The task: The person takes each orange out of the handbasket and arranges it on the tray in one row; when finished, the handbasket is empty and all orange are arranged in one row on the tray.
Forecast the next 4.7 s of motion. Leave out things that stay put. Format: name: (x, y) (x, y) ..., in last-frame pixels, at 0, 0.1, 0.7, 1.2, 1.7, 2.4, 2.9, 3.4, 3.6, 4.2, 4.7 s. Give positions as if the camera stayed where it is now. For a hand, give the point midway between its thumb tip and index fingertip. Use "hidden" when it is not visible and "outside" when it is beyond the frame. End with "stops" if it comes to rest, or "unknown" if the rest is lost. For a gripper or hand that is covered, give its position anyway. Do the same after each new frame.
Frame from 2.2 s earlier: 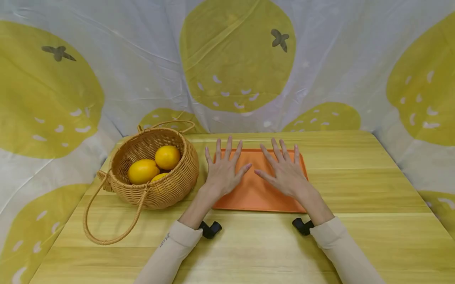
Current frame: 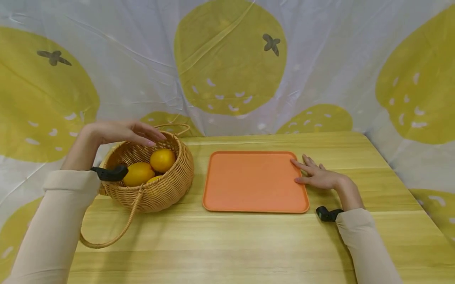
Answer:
orange: (163, 160) (163, 160) (166, 164) (167, 164) (167, 162) (165, 161) (163, 158) (154, 138) (168, 142) (228, 168) (225, 168)
left hand: (154, 142) (157, 147) (161, 158) (164, 159) (165, 159) (164, 158) (162, 150) (154, 128) (173, 134) (232, 162) (229, 160)

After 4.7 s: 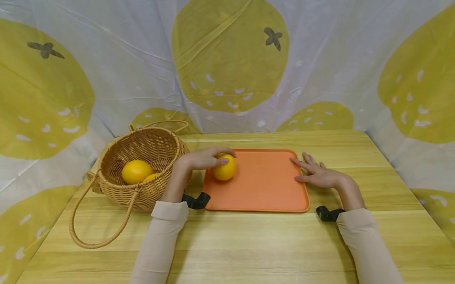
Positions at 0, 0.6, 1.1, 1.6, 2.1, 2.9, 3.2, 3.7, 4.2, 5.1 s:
orange: (224, 167) (224, 157) (218, 156) stops
left hand: (229, 159) (226, 148) (216, 146) (219, 148) (218, 145) (206, 130) (160, 146) (118, 137) (133, 133) (146, 154)

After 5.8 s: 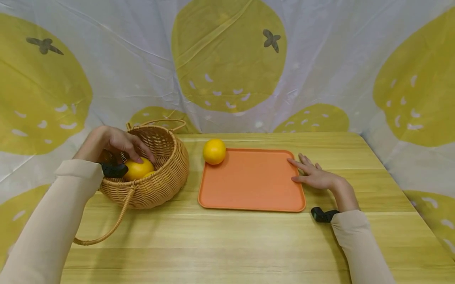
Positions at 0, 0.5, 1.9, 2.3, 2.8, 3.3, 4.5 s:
orange: (139, 169) (144, 165) (171, 131) (201, 139) (237, 148) (245, 152) (243, 154)
left hand: (143, 163) (146, 159) (164, 122) (200, 131) (236, 142) (244, 145) (245, 150)

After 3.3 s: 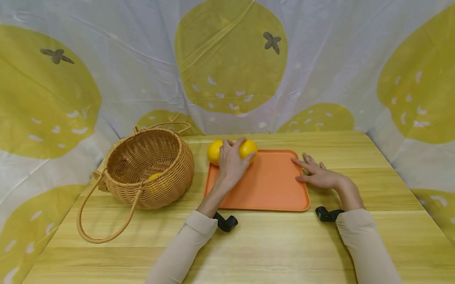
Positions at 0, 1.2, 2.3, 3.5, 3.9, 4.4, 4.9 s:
left hand: (247, 146) (248, 151) (243, 148) (242, 147) (242, 147) (239, 145) (218, 133)

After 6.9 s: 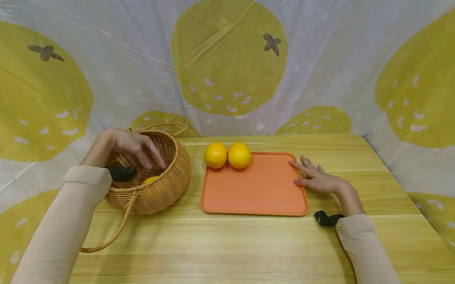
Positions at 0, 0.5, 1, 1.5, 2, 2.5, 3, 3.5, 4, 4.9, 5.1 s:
left hand: (152, 167) (154, 169) (152, 176) (147, 180) (151, 179) (149, 180) stops

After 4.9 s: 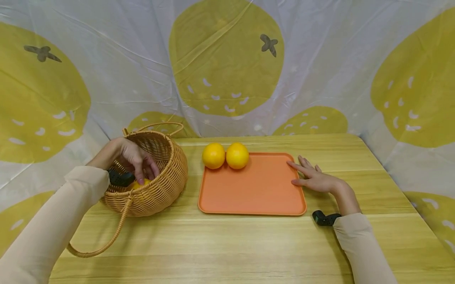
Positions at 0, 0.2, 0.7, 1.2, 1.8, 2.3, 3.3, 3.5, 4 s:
orange: (140, 185) (140, 184) (149, 173) (153, 171) (152, 165) (149, 139) (252, 166) (263, 165) (272, 165)
left hand: (144, 182) (145, 180) (151, 167) (155, 164) (154, 160) (150, 132) (258, 160) (267, 159) (275, 156)

